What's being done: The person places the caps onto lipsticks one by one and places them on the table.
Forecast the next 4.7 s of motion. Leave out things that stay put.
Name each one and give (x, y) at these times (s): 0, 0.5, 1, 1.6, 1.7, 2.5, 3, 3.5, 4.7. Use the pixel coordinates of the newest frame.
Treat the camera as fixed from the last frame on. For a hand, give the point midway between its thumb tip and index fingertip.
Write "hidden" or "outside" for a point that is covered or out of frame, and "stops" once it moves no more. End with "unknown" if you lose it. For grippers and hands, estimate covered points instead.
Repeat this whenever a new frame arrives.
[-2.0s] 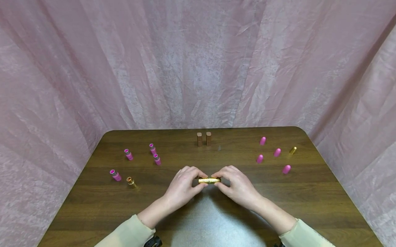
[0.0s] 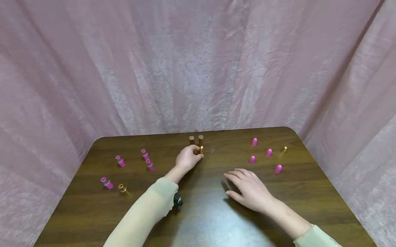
gold lipstick cap: (283, 150) (283, 150) (283, 150) (283, 150) (283, 150) (285, 149) (284, 148) (285, 146) (233, 170)
left hand: (201, 153) (202, 152) (199, 155) (214, 178) (221, 181) unknown
right hand: (224, 182) (228, 186) (229, 185) (248, 170) (255, 164) (282, 147) (282, 149) (281, 146) (230, 171)

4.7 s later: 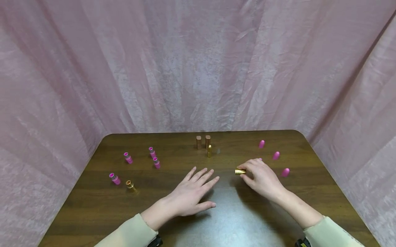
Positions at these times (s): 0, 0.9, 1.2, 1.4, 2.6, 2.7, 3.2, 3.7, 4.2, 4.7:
gold lipstick tube: (132, 186) (132, 186) (132, 186) (132, 186) (148, 186) (153, 184) (170, 181) (184, 179) (195, 180) (198, 181)
gold lipstick cap: (240, 172) (215, 183) (209, 186) (208, 188) (216, 185) (218, 185) (223, 180) (222, 180) (215, 180) (213, 181)
left hand: (215, 190) (139, 175) (128, 182) (130, 186) (148, 187) (151, 186) (168, 183) (182, 180) (194, 181) (197, 182)
right hand: (237, 172) (211, 184) (206, 187) (205, 189) (212, 185) (214, 184) (220, 181) (218, 180) (212, 181) (210, 182)

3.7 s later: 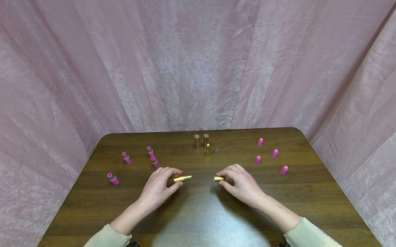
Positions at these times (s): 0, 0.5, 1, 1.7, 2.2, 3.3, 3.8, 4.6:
gold lipstick tube: (181, 178) (193, 179) (195, 180) (198, 181) (198, 183) (196, 164) (197, 154) (197, 153)
gold lipstick cap: (220, 178) (212, 179) (210, 180) (208, 181) (208, 182) (196, 159) (196, 149) (198, 147)
left hand: (180, 179) (191, 181) (195, 182) (198, 183) (199, 183) (195, 163) (195, 153) (195, 150)
right hand: (216, 179) (209, 180) (208, 181) (205, 182) (205, 182) (211, 177) (214, 180) (217, 182)

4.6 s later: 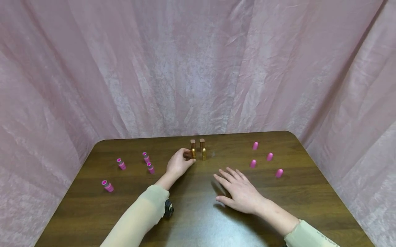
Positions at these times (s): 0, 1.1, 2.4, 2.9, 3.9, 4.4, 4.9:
pink lipstick cap: (279, 173) (279, 173) (280, 171) (268, 172) (235, 180) (222, 183) (218, 185)
left hand: (191, 155) (229, 189) unknown
right hand: (214, 186) (267, 167) (273, 173) (262, 175) (232, 180) (218, 183) (214, 186)

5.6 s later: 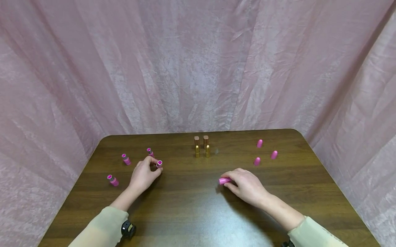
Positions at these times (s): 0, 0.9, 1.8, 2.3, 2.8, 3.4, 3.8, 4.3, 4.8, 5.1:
pink lipstick cap: (225, 180) (225, 177) (215, 178) (213, 180) (211, 181) (214, 181) (214, 182) (212, 181) (209, 173) (207, 163)
pink lipstick tube: (159, 165) (179, 172) (197, 179) (199, 180) (201, 181) (202, 181) (202, 182) (203, 183) (205, 176) (205, 168)
left hand: (158, 166) (180, 173) (197, 180) (200, 181) (202, 182) (204, 182) (205, 183) (204, 184) (206, 176) (206, 168)
right hand: (221, 181) (221, 177) (211, 179) (209, 181) (208, 182) (209, 182) (209, 183) (207, 182) (212, 175) (221, 175)

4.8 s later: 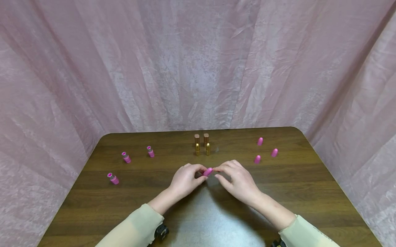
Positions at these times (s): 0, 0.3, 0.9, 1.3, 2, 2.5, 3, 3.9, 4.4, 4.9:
pink lipstick cap: (209, 171) (207, 162) (211, 155) stops
pink lipstick tube: (205, 174) (206, 166) (211, 161) stops
pink lipstick cap: (275, 152) (275, 152) (275, 152) (275, 152) (275, 152) (275, 153) (274, 152) (275, 159) (258, 167) (239, 178)
left hand: (206, 174) (206, 166) (210, 159) (210, 160) (226, 185) (249, 200) unknown
right hand: (213, 173) (221, 174) (233, 178) (234, 180) (261, 160) (271, 151) (270, 150) (272, 158) (254, 168) (234, 179)

